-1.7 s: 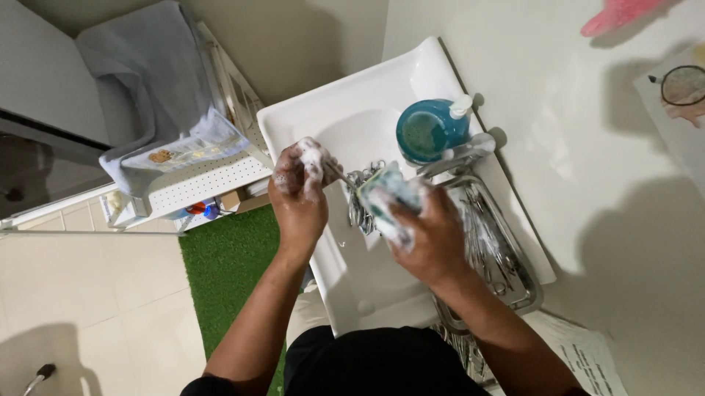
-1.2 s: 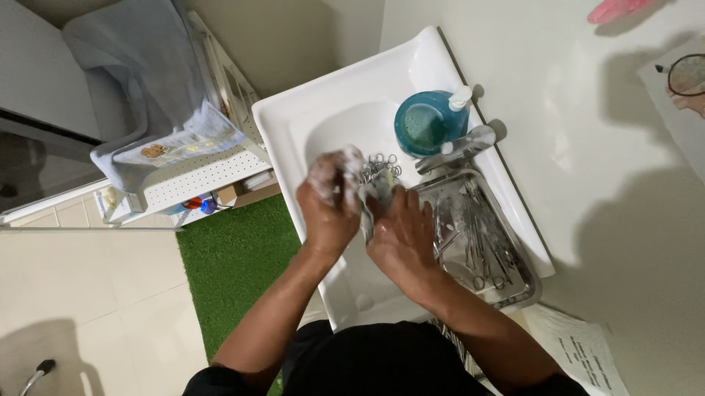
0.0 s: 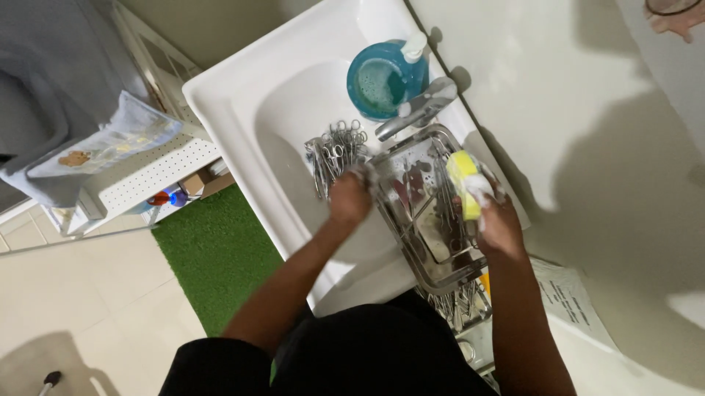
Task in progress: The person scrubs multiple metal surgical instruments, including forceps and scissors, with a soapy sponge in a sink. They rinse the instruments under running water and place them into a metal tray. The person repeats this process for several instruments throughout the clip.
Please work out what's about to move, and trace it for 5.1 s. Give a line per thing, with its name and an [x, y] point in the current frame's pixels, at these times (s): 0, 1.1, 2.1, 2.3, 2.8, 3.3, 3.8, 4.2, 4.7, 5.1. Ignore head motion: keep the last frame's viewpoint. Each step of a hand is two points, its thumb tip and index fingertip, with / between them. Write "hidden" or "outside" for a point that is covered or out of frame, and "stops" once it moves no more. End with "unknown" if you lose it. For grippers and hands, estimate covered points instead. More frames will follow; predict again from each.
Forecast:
yellow and green sponge: [466, 185] [381, 190] [354, 147] [380, 96] [351, 124] [371, 132] [382, 104] [341, 170] [337, 159] [348, 128]
long thin metal instrument: hidden [360, 221] [339, 203] [337, 189] [333, 190] [328, 189] [323, 179] [325, 172] [325, 177] [327, 187]
left hand: [369, 183]/[368, 177] [355, 223]/[365, 206] [325, 230]/[334, 204] [326, 227]/[333, 202] [327, 213]/[330, 198] [324, 224]/[329, 205] [319, 225]/[326, 198] [325, 210]/[322, 188] [324, 216]/[322, 186] [322, 224]/[328, 194]
right hand: [486, 197]/[468, 185] [399, 225]/[378, 201] [368, 180]/[350, 172] [379, 135]/[363, 113] [371, 170]/[344, 154] [370, 161]/[382, 91] [369, 130]/[380, 72] [377, 196]/[343, 120] [338, 207]/[340, 135] [358, 173]/[331, 153]

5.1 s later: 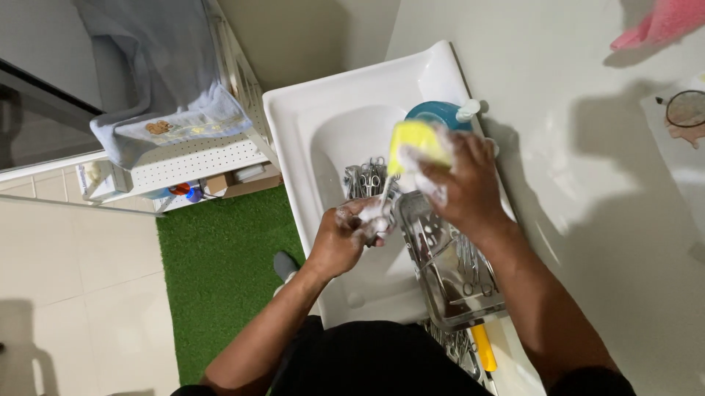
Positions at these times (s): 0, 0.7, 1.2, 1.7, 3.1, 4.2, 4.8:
yellow and green sponge: [418, 150] [417, 145] [432, 188] [421, 208] [426, 166] [414, 155] [395, 180]
long thin metal instrument: [384, 196] [385, 196] [373, 171] [334, 181] [393, 171] [375, 192] [384, 169]
left hand: [372, 227]/[383, 203] [375, 221]/[381, 205] [369, 204]/[377, 191] [365, 191]/[371, 179] [358, 225]/[374, 202] [362, 225]/[370, 210] [360, 225]/[371, 210]
right hand: [414, 190]/[401, 165] [418, 181]/[409, 143] [443, 204]/[436, 157] [433, 232]/[415, 169] [427, 191]/[427, 152] [420, 181]/[415, 145] [403, 207]/[397, 170]

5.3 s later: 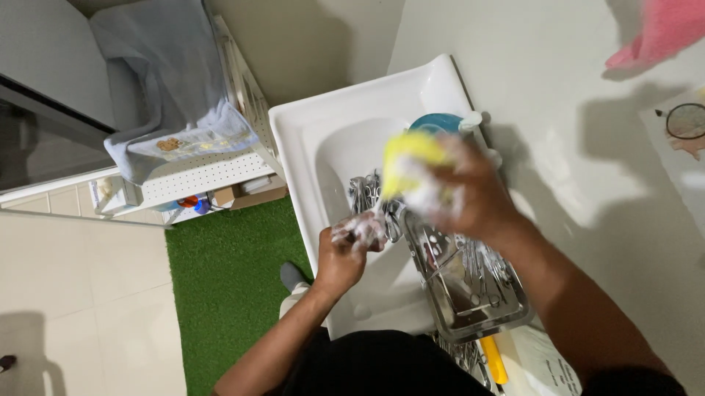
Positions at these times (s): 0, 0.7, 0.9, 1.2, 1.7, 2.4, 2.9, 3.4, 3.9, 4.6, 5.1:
yellow and green sponge: [414, 163] [388, 219] [429, 150] [393, 202] [419, 170] [385, 208] [390, 199] [389, 203] [419, 187] [447, 154] [410, 203]
long thin metal instrument: [380, 201] [377, 235] [385, 217] [390, 199] [387, 210] [385, 174] [394, 169] [398, 167] [395, 174] [398, 193] [379, 188]
left hand: [370, 230]/[377, 216] [368, 262]/[377, 254] [367, 264]/[375, 257] [367, 253]/[378, 248] [372, 249]/[382, 239] [364, 233]/[373, 220] [367, 230]/[376, 217] [368, 232]/[379, 220] [376, 228]/[389, 218] [375, 249]/[391, 233] [361, 227]/[368, 209]
right hand: [420, 193]/[419, 148] [396, 247]/[375, 233] [426, 183]/[423, 148] [402, 231]/[384, 220] [414, 209]/[403, 187] [401, 232]/[385, 195] [403, 222]/[385, 194] [406, 233]/[382, 214] [434, 214]/[445, 164] [442, 198]/[435, 175] [417, 230]/[415, 203]

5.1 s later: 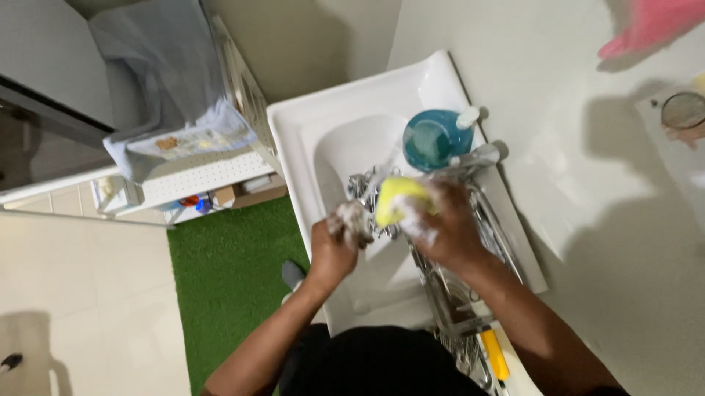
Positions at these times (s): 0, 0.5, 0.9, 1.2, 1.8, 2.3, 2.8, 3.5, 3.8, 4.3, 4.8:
yellow and green sponge: [402, 201] [488, 222] [500, 240] [498, 229] [393, 198] [398, 141] [385, 176] [391, 190] [387, 197] [388, 202] [381, 212]
long thin metal instrument: [372, 187] [351, 221] hidden hidden hidden hidden hidden hidden hidden hidden hidden
slender metal probe: hidden hidden hidden hidden [371, 228] [357, 219] [362, 223] [369, 226] [365, 227] [364, 222] [360, 221]
left hand: [354, 225]/[361, 208] [361, 237]/[355, 237] [416, 250]/[413, 252] [423, 258]/[419, 257] [366, 228]/[368, 216] [341, 247]/[361, 228] [350, 244]/[368, 226] [363, 233]/[368, 217] [369, 228]/[372, 215] [370, 230]/[369, 216] [366, 229]/[365, 211]
right hand: [409, 228]/[406, 201] [484, 241]/[498, 210] [502, 252]/[502, 228] [499, 246]/[500, 216] [407, 219]/[403, 183] [399, 174]/[392, 145] [393, 201]/[380, 169] [399, 225]/[380, 200] [399, 219]/[391, 179] [402, 218]/[401, 181] [400, 230]/[387, 196]

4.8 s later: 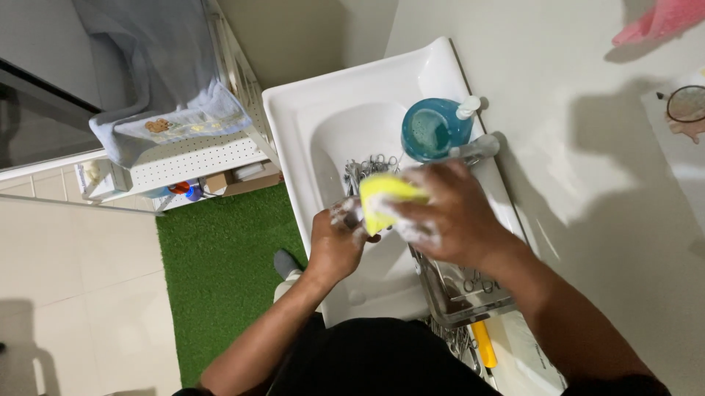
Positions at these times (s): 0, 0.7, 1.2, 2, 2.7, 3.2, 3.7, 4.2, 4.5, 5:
yellow and green sponge: [390, 201] [432, 151] [446, 173] [396, 197] [438, 121] [425, 144] [412, 166] [409, 164] [396, 190] [387, 202]
slender metal probe: [366, 211] [371, 176] [361, 176] [380, 213] [386, 193] [386, 193] [389, 204] [388, 202] [380, 205] [383, 190]
left hand: [372, 219]/[370, 201] [363, 203]/[373, 190] [362, 200]/[361, 189] [376, 232]/[387, 218] [382, 230]/[388, 219] [380, 226]/[381, 213] [375, 237]/[391, 220] [383, 229]/[391, 221] [380, 226]/[388, 221] [369, 229]/[385, 213]
right hand: [409, 220]/[397, 185] [436, 193]/[436, 140] [492, 167]/[434, 148] [408, 232]/[388, 201] [434, 160]/[421, 140] [430, 180]/[428, 135] [417, 204]/[400, 171] [415, 200]/[394, 179] [413, 207]/[403, 173] [402, 231]/[384, 203]

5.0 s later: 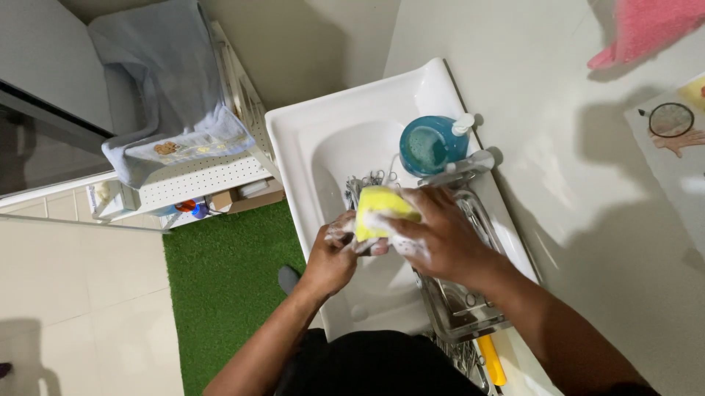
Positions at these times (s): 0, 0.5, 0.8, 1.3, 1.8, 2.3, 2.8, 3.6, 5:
yellow and green sponge: [384, 213] [385, 217] [381, 223] [404, 211] [438, 171] [397, 212] [426, 171] [433, 145] [421, 148]
slender metal probe: [381, 202] [389, 187] [379, 192] [371, 215] [358, 169] [383, 203] [386, 211] [389, 195] [382, 196]
left hand: [367, 240]/[383, 224] [364, 235]/[376, 215] [356, 227]/[370, 215] [362, 218]/[373, 214] [353, 202]/[356, 189] [378, 236]/[385, 220] [371, 237]/[381, 231] [376, 232]/[378, 223] [380, 230]/[375, 217]
right hand: [400, 242]/[381, 214] [396, 247]/[386, 206] [396, 262]/[382, 212] [421, 230]/[392, 238] [438, 204]/[426, 170] [412, 240]/[397, 208] [433, 203]/[422, 169] [439, 193]/[418, 165] [429, 195]/[406, 169]

